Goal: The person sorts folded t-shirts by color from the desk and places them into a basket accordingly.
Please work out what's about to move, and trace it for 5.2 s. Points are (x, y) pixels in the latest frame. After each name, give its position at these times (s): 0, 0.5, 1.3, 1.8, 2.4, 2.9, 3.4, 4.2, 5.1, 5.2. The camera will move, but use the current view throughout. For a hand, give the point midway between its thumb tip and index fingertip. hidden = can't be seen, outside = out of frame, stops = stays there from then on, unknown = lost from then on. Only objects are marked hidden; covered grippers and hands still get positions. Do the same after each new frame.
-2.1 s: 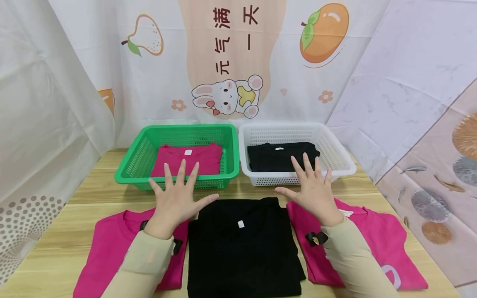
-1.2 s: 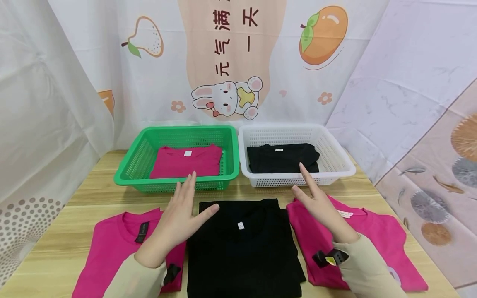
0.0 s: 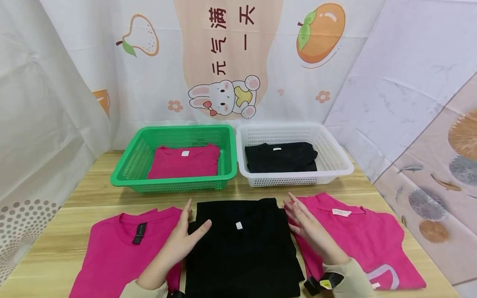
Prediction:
folded black t-shirt: (241, 248) (241, 248) (242, 247) (244, 242) (251, 222) (257, 196) (268, 178) (275, 161) (283, 141) (283, 141)
left hand: (196, 212) (195, 220) (205, 230) (206, 224) (204, 197) (200, 174) (228, 170) (237, 153) (246, 137) (246, 137)
right hand: (290, 200) (285, 209) (270, 229) (274, 225) (287, 202) (296, 178) (305, 156) (308, 140) (316, 119) (316, 119)

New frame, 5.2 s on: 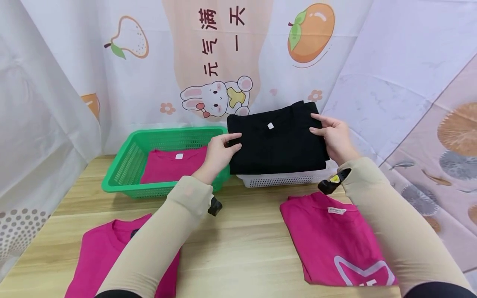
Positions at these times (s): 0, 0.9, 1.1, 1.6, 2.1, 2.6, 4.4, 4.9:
folded black t-shirt: (277, 142) (276, 144) (277, 144) (275, 155) stops
left hand: (239, 138) (241, 143) (243, 144) (240, 145) (243, 145) (249, 158) (292, 223) (293, 228)
right hand: (309, 118) (309, 123) (310, 124) (317, 125) (317, 125) (325, 137) (380, 201) (376, 211)

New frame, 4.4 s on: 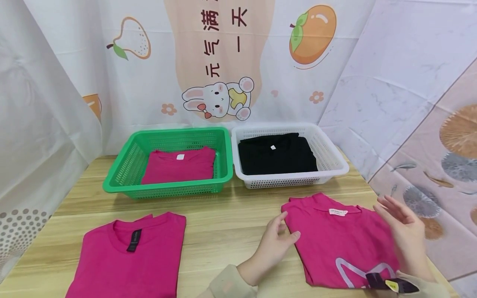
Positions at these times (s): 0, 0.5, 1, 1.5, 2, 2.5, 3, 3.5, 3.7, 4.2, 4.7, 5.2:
folded pink t-shirt with star print: (347, 242) (347, 242) (330, 238) (326, 240) (322, 240) (320, 240) (314, 237) (308, 236) (304, 235) (285, 220) (264, 202) (234, 177)
left hand: (294, 224) (294, 229) (283, 224) (287, 227) (286, 232) (282, 231) (280, 224) (271, 221) (265, 218) (246, 205) (222, 189) (192, 165)
right hand: (381, 203) (377, 213) (366, 219) (355, 221) (351, 220) (344, 226) (343, 225) (341, 220) (339, 218) (328, 204) (310, 183) (278, 159)

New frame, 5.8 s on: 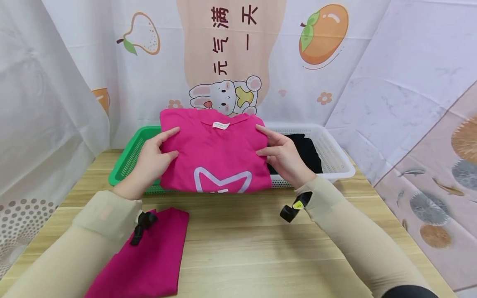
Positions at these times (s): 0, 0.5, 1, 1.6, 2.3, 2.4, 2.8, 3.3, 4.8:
folded pink t-shirt with star print: (215, 152) (200, 142) (192, 141) (187, 146) (188, 151) (189, 156) (189, 162) stops
left hand: (175, 139) (161, 127) (156, 128) (149, 134) (150, 138) (146, 139) (143, 143) (145, 147) (126, 213)
right hand: (255, 137) (237, 126) (227, 126) (218, 131) (217, 136) (218, 139) (226, 141) (232, 139) (214, 186)

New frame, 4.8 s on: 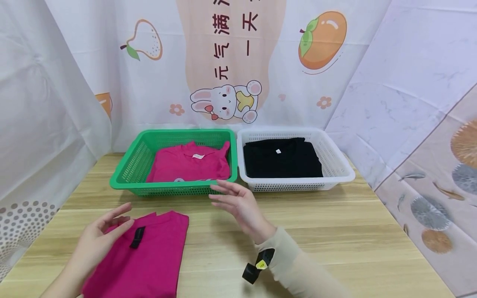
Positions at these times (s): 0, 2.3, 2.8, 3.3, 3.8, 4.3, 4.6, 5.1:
folded pink t-shirt with black neck label: (133, 257) (149, 259) (155, 257) (157, 250) (157, 243) (162, 225) (165, 210) (168, 187)
left hand: (127, 215) (116, 241) (128, 246) (129, 244) (126, 233) (130, 219) (134, 207) (141, 181)

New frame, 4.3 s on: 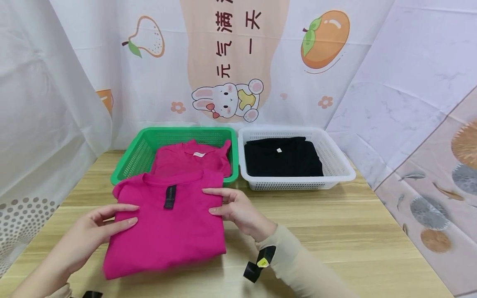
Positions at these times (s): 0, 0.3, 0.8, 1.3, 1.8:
folded pink t-shirt with black neck label: (167, 222) (172, 207) (177, 184) (184, 161) (190, 151)
left hand: (132, 216) (136, 204) (143, 179) (152, 152) (160, 142)
right hand: (203, 202) (207, 187) (211, 164) (217, 142) (221, 132)

